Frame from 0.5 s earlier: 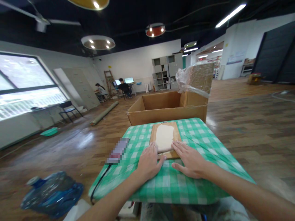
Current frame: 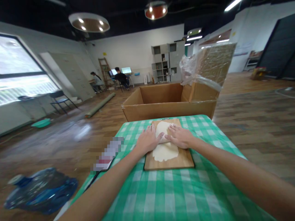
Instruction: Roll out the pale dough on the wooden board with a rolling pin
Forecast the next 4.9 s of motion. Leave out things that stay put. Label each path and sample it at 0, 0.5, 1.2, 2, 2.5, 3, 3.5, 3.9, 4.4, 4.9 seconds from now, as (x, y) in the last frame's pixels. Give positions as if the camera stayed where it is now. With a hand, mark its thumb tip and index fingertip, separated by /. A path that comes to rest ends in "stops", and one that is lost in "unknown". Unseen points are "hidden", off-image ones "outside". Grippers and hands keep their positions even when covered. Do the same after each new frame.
pale wooden rolling pin: (165, 141) (164, 136) (168, 159) (168, 169) (166, 166) (173, 132) (171, 113) (173, 113) (173, 111) (177, 92)
pale dough sheet: (165, 143) (165, 143) (165, 143) (165, 143) (165, 143) (165, 143) (165, 145) (165, 145) (165, 137) (163, 114)
left hand: (163, 134)/(156, 126) (162, 130)/(157, 129) (165, 163)/(159, 151) (159, 184)/(156, 160) (154, 181)/(157, 162) (142, 122)/(144, 124) (167, 126)/(160, 123) (166, 127)/(162, 126) (166, 117)/(162, 117) (160, 96)/(155, 100)
right hand: (165, 137)/(168, 130) (164, 131)/(166, 126) (174, 170)/(175, 150) (181, 197)/(177, 163) (178, 174)/(174, 161) (183, 142)/(183, 142) (170, 121)/(173, 124) (170, 120)/(172, 121) (170, 122)/(175, 121) (167, 101)/(171, 101)

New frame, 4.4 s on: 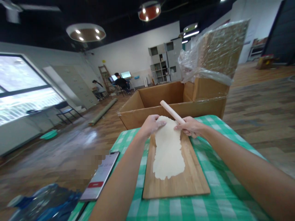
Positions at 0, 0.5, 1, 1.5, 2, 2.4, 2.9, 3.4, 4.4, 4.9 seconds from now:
pale wooden rolling pin: (175, 115) (178, 92) (188, 123) (168, 125) (169, 128) (169, 158) (172, 171) (176, 183) (175, 182) (180, 196)
pale dough sheet: (168, 150) (162, 122) (169, 163) stops
left hand: (167, 123)/(163, 124) (156, 98)/(151, 104) (141, 153)/(147, 154) (165, 157)/(160, 142) (160, 149)/(161, 140) (161, 154)/(159, 142) (171, 182)/(162, 160) (174, 197)/(163, 167) (169, 192)/(165, 166) outside/(166, 184)
right hand: (173, 129)/(179, 127) (166, 104)/(171, 103) (183, 144)/(185, 150) (171, 137)/(173, 138) (174, 136)/(180, 139) (172, 162)/(176, 157) (178, 179)/(177, 154) (187, 217)/(181, 169) (182, 216)/(181, 169) outside/(187, 197)

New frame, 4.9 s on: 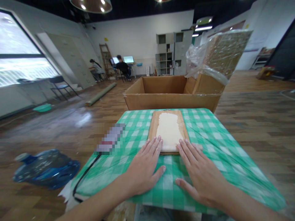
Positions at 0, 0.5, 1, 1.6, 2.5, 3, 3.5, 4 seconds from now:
pale wooden rolling pin: (172, 148) (173, 149) (171, 138) (171, 138) (174, 150) (170, 136) (170, 137) (172, 148)
left hand: (164, 167)/(164, 142) (164, 170)/(164, 143) (166, 134)/(163, 127) (166, 135)/(164, 127) (162, 174)/(164, 145) (166, 131)/(165, 127) (165, 132)/(164, 127) (163, 165)/(162, 139)
right hand: (177, 179)/(178, 146) (178, 183)/(178, 150) (174, 139)/(172, 128) (172, 142)/(174, 128) (180, 188)/(178, 151) (173, 136)/(174, 126) (172, 138)/(174, 126) (177, 180)/(179, 146)

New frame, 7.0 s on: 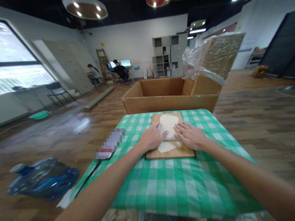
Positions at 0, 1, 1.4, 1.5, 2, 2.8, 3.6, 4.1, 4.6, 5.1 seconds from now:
pale wooden rolling pin: (171, 138) (172, 142) (171, 133) (170, 134) (173, 146) (171, 138) (171, 136) (173, 150) (171, 137) (171, 129)
left hand: (168, 133)/(165, 128) (166, 140)/(163, 131) (165, 126)/(164, 125) unknown
right hand: (175, 136)/(175, 127) (178, 141)/(176, 130) (172, 130)/(174, 121) (173, 131)/(174, 123) (179, 161)/(178, 138) (173, 135)/(174, 126) (173, 132)/(174, 123) (179, 175)/(180, 145) (174, 136)/(175, 127) (175, 123)/(173, 119)

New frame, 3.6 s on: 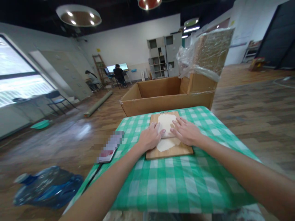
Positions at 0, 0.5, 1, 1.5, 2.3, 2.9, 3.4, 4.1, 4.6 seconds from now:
pale wooden rolling pin: (169, 135) (171, 149) (170, 136) (170, 128) (171, 147) (166, 131) (166, 121) (165, 132) (165, 130)
left hand: (164, 130)/(161, 125) (169, 170)/(161, 143) (167, 136)/(161, 125) (165, 119)/(162, 115) (167, 168)/(161, 142) (165, 126)/(159, 121) (163, 113)/(163, 111) (167, 136)/(160, 126) (166, 135)/(160, 126)
right hand: (171, 131)/(172, 122) (177, 173)/(178, 143) (172, 134)/(172, 126) (173, 122)/(171, 118) (178, 171)/(178, 141) (166, 129)/(171, 119) (166, 116)/(165, 113) (166, 135)/(171, 122) (166, 134)/(170, 122)

